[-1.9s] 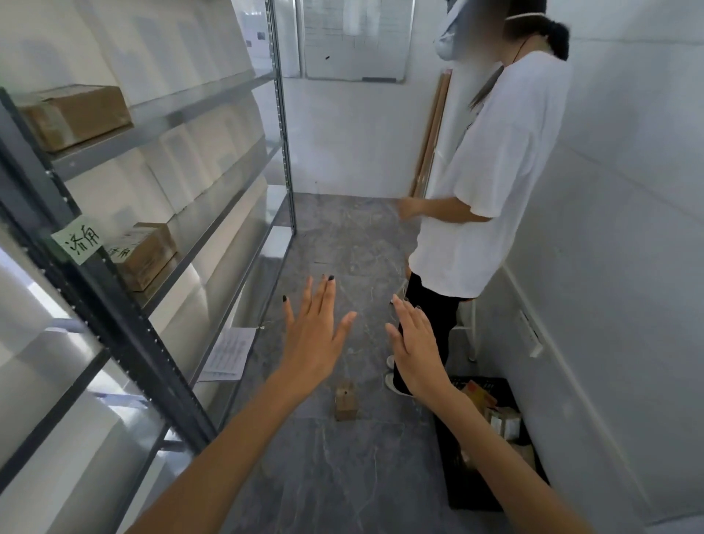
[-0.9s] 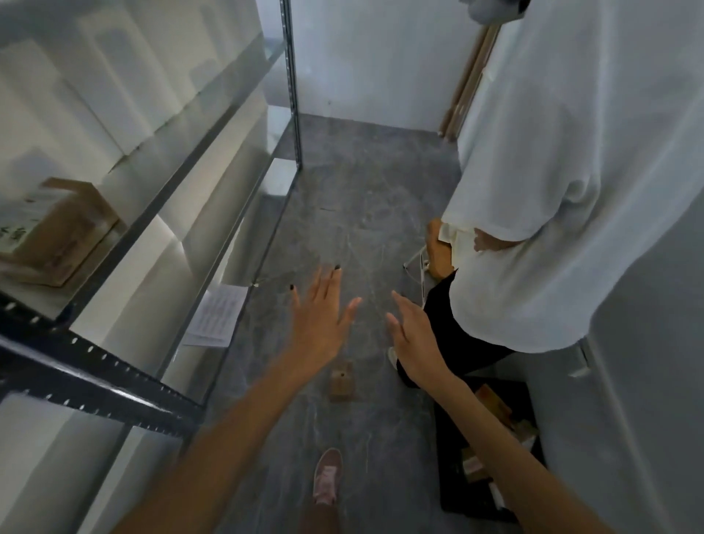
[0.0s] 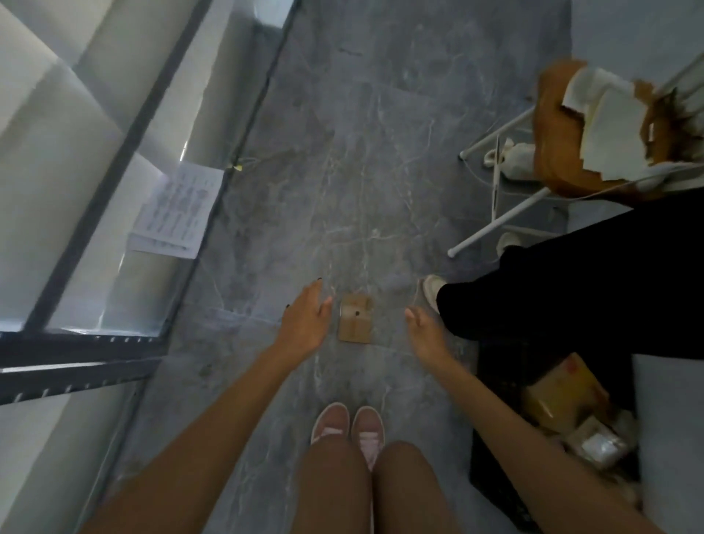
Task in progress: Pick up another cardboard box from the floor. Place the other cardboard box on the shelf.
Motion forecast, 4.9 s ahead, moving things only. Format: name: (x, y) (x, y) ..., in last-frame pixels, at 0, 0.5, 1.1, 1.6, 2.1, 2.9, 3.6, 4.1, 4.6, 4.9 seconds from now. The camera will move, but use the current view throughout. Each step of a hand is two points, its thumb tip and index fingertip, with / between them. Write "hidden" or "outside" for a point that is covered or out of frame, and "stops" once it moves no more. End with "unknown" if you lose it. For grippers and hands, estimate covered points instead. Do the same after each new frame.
small cardboard box with green note: (355, 318) (357, 320) (403, 140) hidden hidden hidden hidden hidden hidden hidden
left hand: (328, 296)/(318, 278) (349, 322)/(350, 311) (348, 133)/(357, 93) unknown
right hand: (407, 314)/(401, 327) (368, 329)/(362, 318) (468, 156)/(461, 99) unknown

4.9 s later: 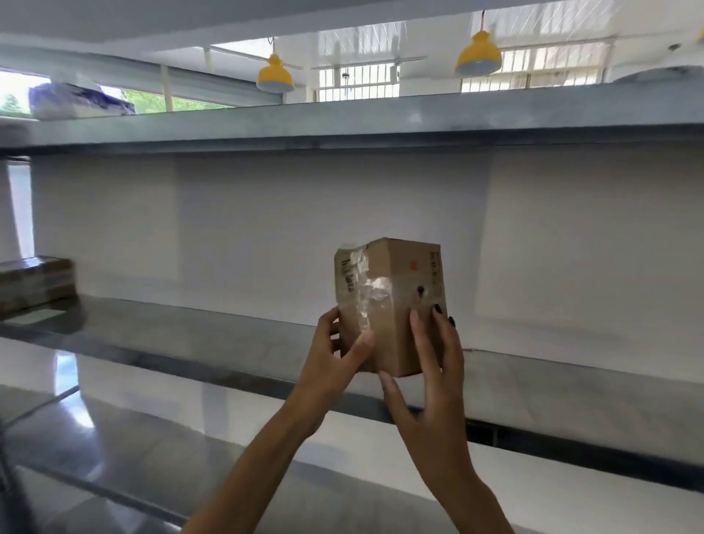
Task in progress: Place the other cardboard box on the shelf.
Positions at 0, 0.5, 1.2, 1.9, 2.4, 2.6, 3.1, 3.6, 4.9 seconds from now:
small cardboard box with green note: (391, 306) (352, 288) (285, 295) (268, 291) (265, 291) (267, 291) (267, 300) (260, 301) (263, 289)
left hand: (375, 332)/(349, 302) (313, 307)/(321, 284) (262, 315)/(282, 294) (238, 323)/(249, 286) (228, 332)/(233, 268) (237, 335)/(240, 269) (233, 310)/(239, 256) (242, 330)/(233, 291) (213, 302)/(231, 293)
right hand: (377, 367)/(416, 311) (366, 333)/(389, 297) (261, 336)/(284, 294) (266, 337)/(307, 299) (264, 350)/(316, 310) (238, 348)/(298, 313) (251, 349)/(318, 313) (267, 332)/(326, 307) (285, 310)/(313, 288)

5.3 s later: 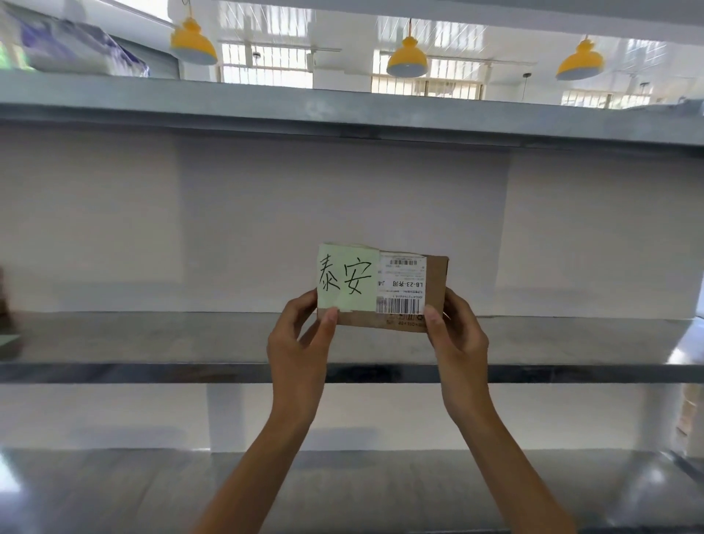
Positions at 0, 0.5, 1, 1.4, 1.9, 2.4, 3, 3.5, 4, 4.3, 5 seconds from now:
small cardboard box with green note: (382, 288) (341, 343) (128, 394) outside outside outside outside outside outside outside outside
left hand: (333, 310)/(324, 293) (275, 381)/(257, 354) (20, 462)/outside outside outside outside outside outside outside outside outside
right hand: (426, 309)/(430, 285) (396, 366)/(395, 331) (200, 413)/(220, 363) outside outside outside outside outside outside outside outside

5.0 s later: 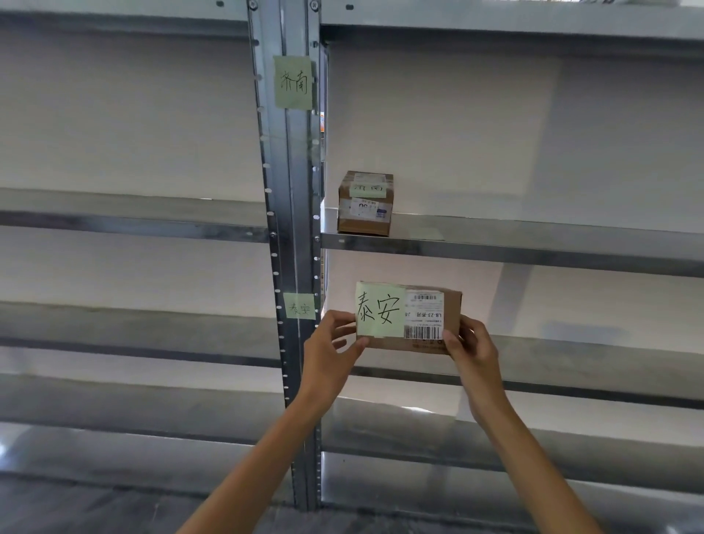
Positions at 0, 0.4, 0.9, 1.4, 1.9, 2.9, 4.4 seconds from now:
small cardboard box with green note: (408, 317) (385, 308) (381, 308) (389, 299) (383, 299) (362, 320) (367, 312)
left hand: (371, 339)/(356, 320) (349, 327)/(334, 310) (348, 325)/(336, 308) (361, 309)/(353, 299) (359, 302)/(355, 296) (344, 319)/(342, 320) (365, 316)/(367, 309)
right hand: (441, 328)/(451, 313) (418, 321)/(427, 306) (413, 320)/(420, 308) (413, 309)/(418, 303) (404, 306)/(406, 303) (381, 322)/(382, 322) (410, 323)/(410, 321)

